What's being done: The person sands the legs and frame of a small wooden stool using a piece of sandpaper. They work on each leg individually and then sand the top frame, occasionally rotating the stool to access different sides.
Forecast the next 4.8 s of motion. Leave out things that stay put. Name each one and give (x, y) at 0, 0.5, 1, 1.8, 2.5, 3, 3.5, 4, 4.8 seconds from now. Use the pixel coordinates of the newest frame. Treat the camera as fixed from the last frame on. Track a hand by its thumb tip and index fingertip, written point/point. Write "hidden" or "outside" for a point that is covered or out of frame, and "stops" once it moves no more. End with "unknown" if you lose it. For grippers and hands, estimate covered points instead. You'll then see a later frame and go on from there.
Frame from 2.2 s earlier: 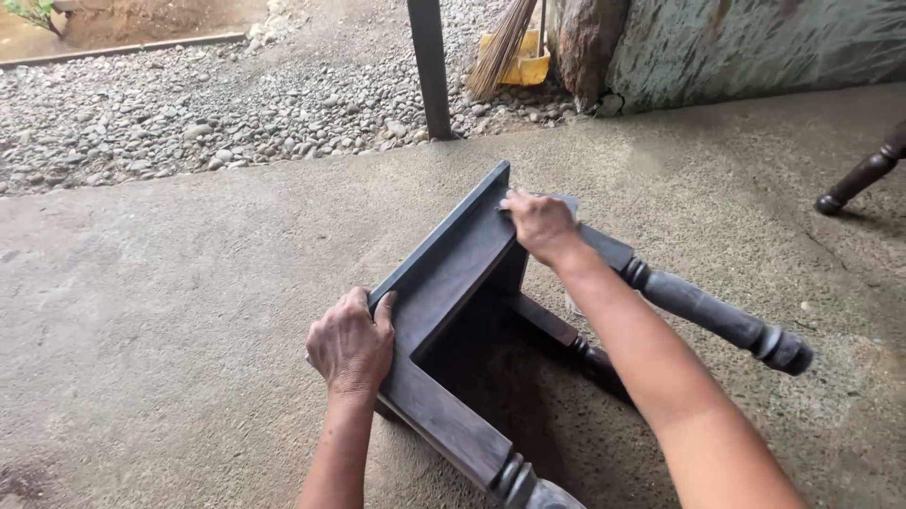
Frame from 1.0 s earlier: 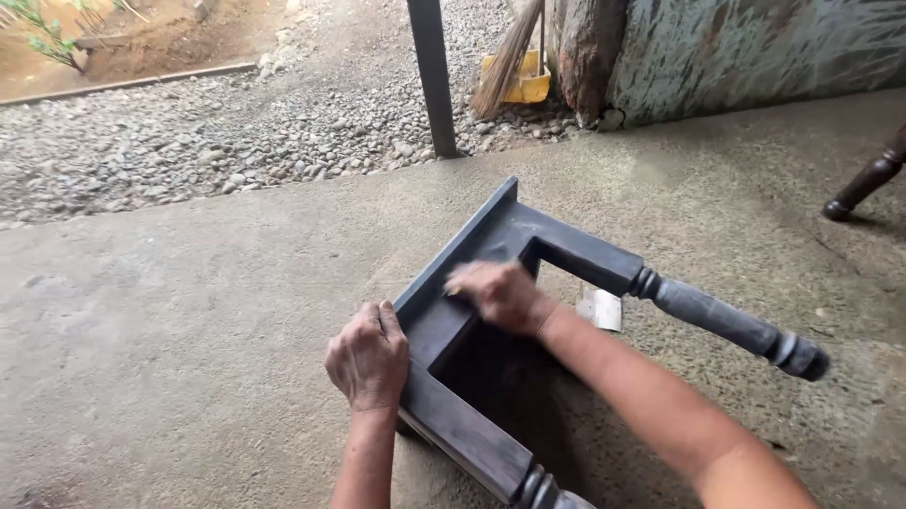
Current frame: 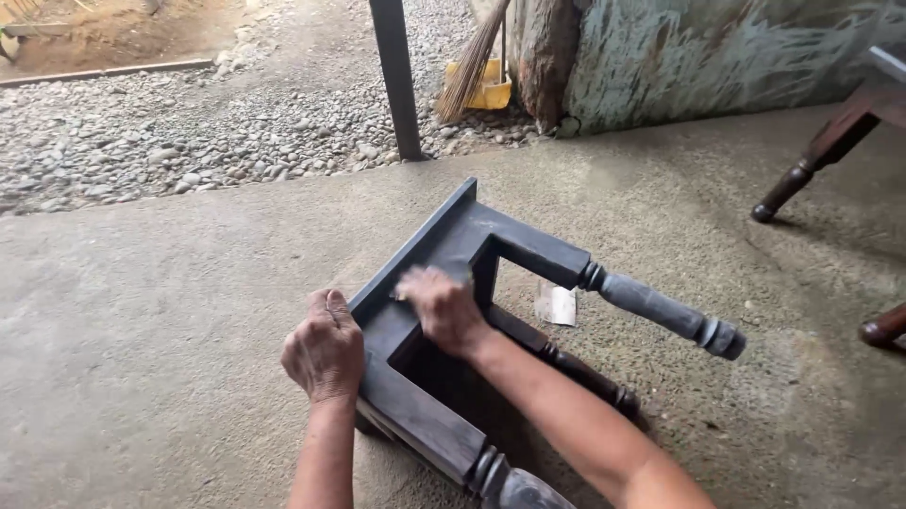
folded gray sandpaper: (447, 274) (614, 267) (577, 263) (531, 242) (597, 298) (491, 247) (470, 259) (469, 294) (456, 316)
left hand: (333, 290)/(332, 296) (338, 293)/(336, 301) (348, 294)/(343, 301) (360, 302)/(344, 305) (362, 296)/(345, 303) (365, 296)/(348, 302) (373, 300)/(355, 303) (366, 296)/(355, 304) (352, 295)/(350, 300)
right hand: (415, 286)/(404, 293) (590, 296)/(575, 291) (574, 301)/(563, 297) (530, 268)/(512, 270) (555, 309)/(545, 304) (485, 253)/(484, 262) (476, 280)/(467, 256) (461, 295)/(446, 276) (466, 330)/(436, 328)

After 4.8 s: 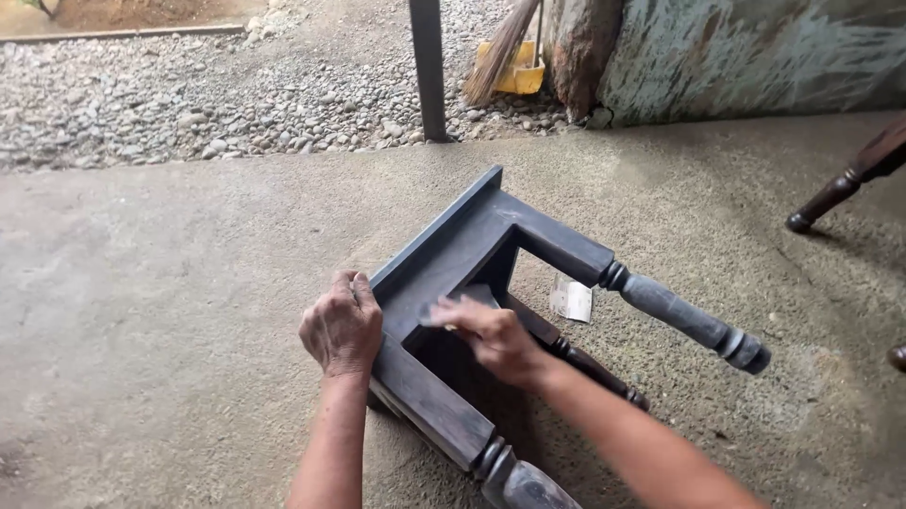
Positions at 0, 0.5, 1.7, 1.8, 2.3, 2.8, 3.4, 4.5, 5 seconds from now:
small dark wooden stool: (476, 300) (470, 308) (470, 306) (473, 305) (466, 292) (466, 281) (478, 285) (490, 259) (465, 239)
folded gray sandpaper: (462, 301) (533, 238) (561, 232) (553, 227) (645, 279) (739, 311) (617, 282) (674, 285) (655, 268)
left hand: (358, 274)/(356, 279) (367, 275)/(361, 284) (372, 285)/(359, 291) (371, 284)/(359, 289) (368, 279)/(353, 283) (444, 339)/(373, 318) (451, 361)/(404, 332) (452, 373)/(396, 333) (603, 252)/(609, 267)
right hand: (470, 316)/(440, 312) (511, 272)/(502, 258) (542, 260)/(522, 247) (544, 254)/(522, 244) (662, 289)/(640, 258) (730, 329)/(701, 313) (636, 320)/(610, 304) (680, 284)/(660, 288) (603, 262)/(588, 269)

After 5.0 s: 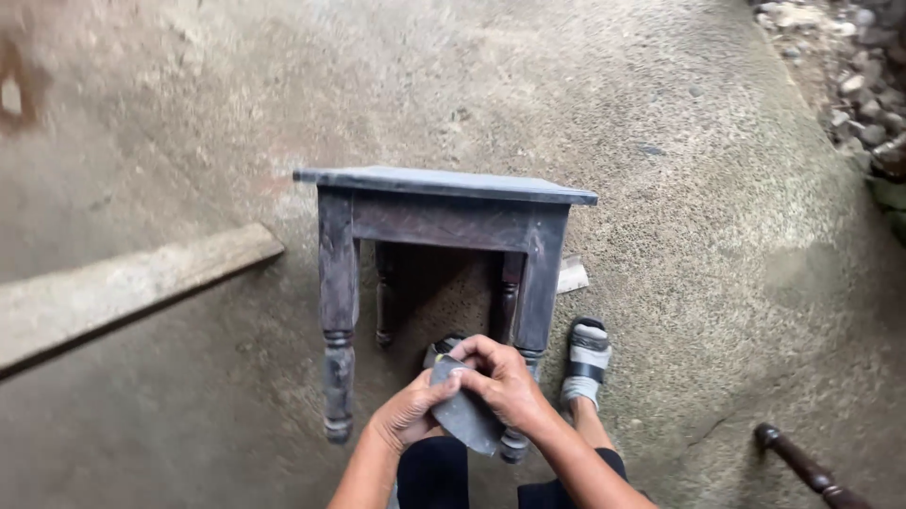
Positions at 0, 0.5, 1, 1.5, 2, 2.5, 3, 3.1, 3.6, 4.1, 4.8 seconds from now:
small dark wooden stool: (439, 254) (439, 236) (441, 237) (443, 241) (442, 244) (446, 240) (466, 248) (462, 244) (461, 246) (459, 259) (469, 252)
folded gray sandpaper: (464, 409) (517, 239) (530, 241) (531, 247) (532, 250) (516, 250) (382, 249) (378, 243) (379, 246) (377, 252) (334, 237)
left hand: (453, 378)/(481, 362) (522, 234)/(534, 241) (535, 234)/(528, 234) (539, 243)/(522, 234) (536, 242)/(531, 245) (519, 264)/(534, 267) (350, 245)/(379, 244) (345, 235)/(374, 242) (343, 228)/(379, 234) (343, 232)/(374, 234) (343, 251)/(328, 209)
right hand: (455, 375)/(453, 362) (539, 133)/(555, 127) (537, 128)/(553, 141) (537, 127)/(553, 144) (538, 131)/(549, 146) (540, 127)/(553, 135) (552, 133)/(569, 150) (550, 139)/(569, 153) (549, 142)/(567, 156) (550, 149)/(570, 167) (556, 143)/(572, 149)

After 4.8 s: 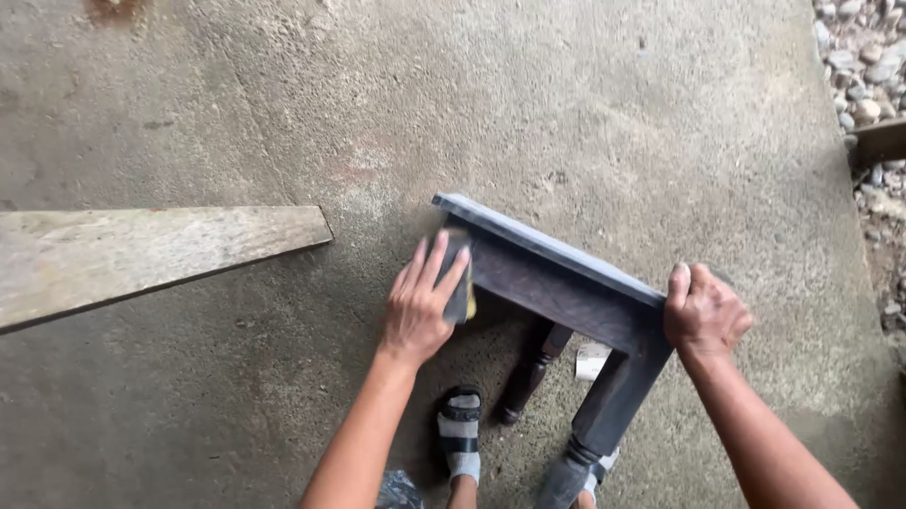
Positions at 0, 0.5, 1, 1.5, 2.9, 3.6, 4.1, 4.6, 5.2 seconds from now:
small dark wooden stool: (541, 322) (522, 323) (522, 311) (539, 339) (512, 350) (547, 481) (538, 344) (553, 347) (565, 348)
folded gray sandpaper: (456, 276) (343, 367) (402, 366) (411, 388) (510, 468) (504, 506) (562, 456) (577, 451) (569, 425)
left hand: (455, 290)/(464, 250) (358, 378)/(346, 349) (400, 374)/(381, 344) (419, 394)/(393, 375) (484, 479)/(524, 455) outside/(523, 495) (530, 452)/(572, 467) (544, 446)/(581, 463) (559, 444)/(569, 415)
right hand: (680, 271)/(686, 280) (675, 271)/(682, 287) (656, 265)/(663, 277) (687, 330)/(694, 324) (647, 349)/(599, 330) (664, 323)/(653, 317) (623, 318)/(585, 310) (636, 320)/(606, 298) (671, 379)/(625, 355)

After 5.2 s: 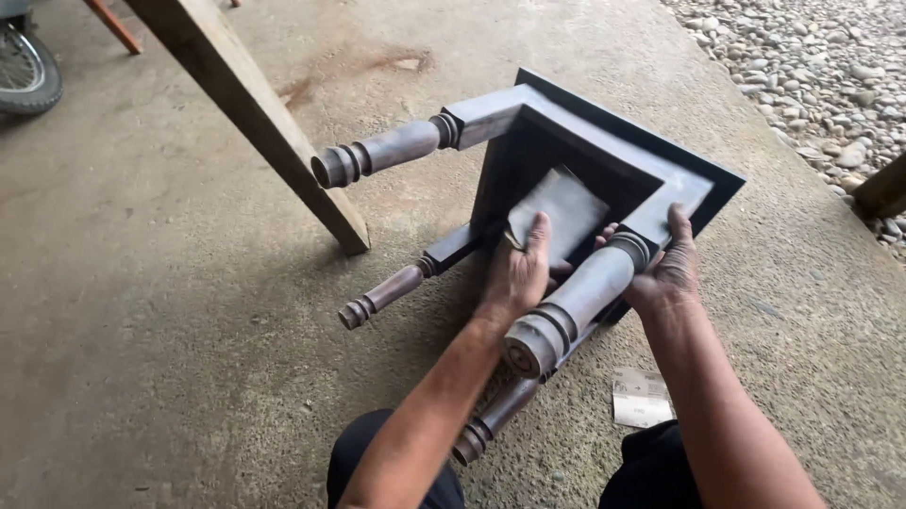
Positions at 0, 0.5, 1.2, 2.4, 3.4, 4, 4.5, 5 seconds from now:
small dark wooden stool: (559, 198) (560, 210) (540, 240) (434, 254) (337, 275) (297, 288) (299, 284) (335, 290)
folded gray sandpaper: (556, 215) (284, 129) (305, 220) (219, 459) outside outside outside outside
left hand: (541, 214)/(562, 237) (257, 140)/(304, 120) (266, 242)/(294, 199) (191, 475)/(242, 445) outside outside outside outside
right hand: (682, 202)/(632, 218) (669, 212)/(628, 225) (681, 193)/(628, 224) (553, 189)/(539, 217) (180, 281)/(258, 255) (137, 353)/(221, 308) (218, 273)/(242, 243) (421, 188)/(423, 181)

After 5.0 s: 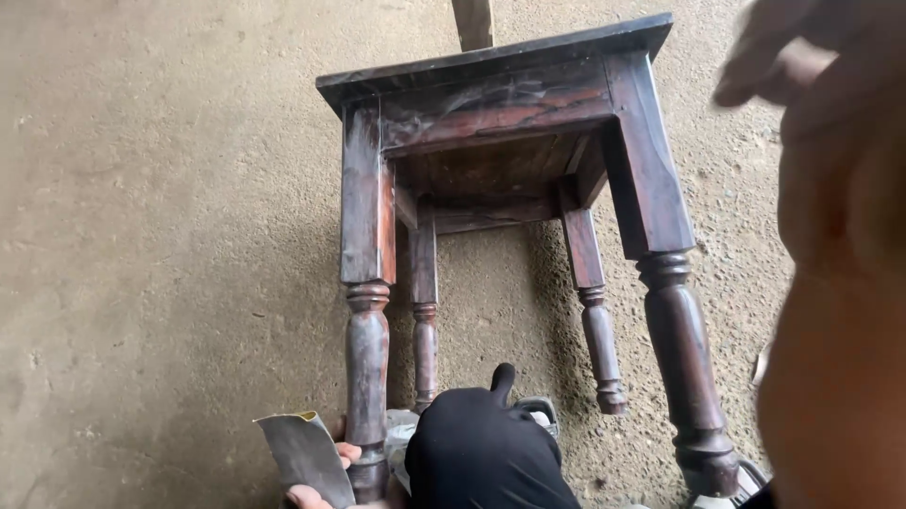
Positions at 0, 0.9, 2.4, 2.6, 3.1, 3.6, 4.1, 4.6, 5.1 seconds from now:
small dark wooden stool: (495, 177) (498, 156) (520, 127) (536, 129) (528, 123) (535, 125) (516, 124) (516, 124) (511, 117)
folded gray sandpaper: (306, 458) (276, 329) (333, 384) (385, 379) (475, 405) (491, 338) (551, 370) (577, 333) (564, 344)
left hand: (320, 499)/(295, 470) (254, 361)/(247, 310) (339, 399)/(367, 356) (387, 390)/(377, 362) (470, 403)/(446, 350) (483, 336)/(469, 332) (530, 374)/(502, 359) (327, 297)/(296, 252) (418, 123)/(356, 97)
right hand: (885, 54)/(827, 50) (694, 164)/(687, 190) (734, 173)/(688, 157) (757, 151)/(708, 140) (751, 154)/(712, 133) (753, 164)/(732, 131) (572, 355)/(536, 332) (582, 325)/(582, 323) (506, 230)/(501, 247)

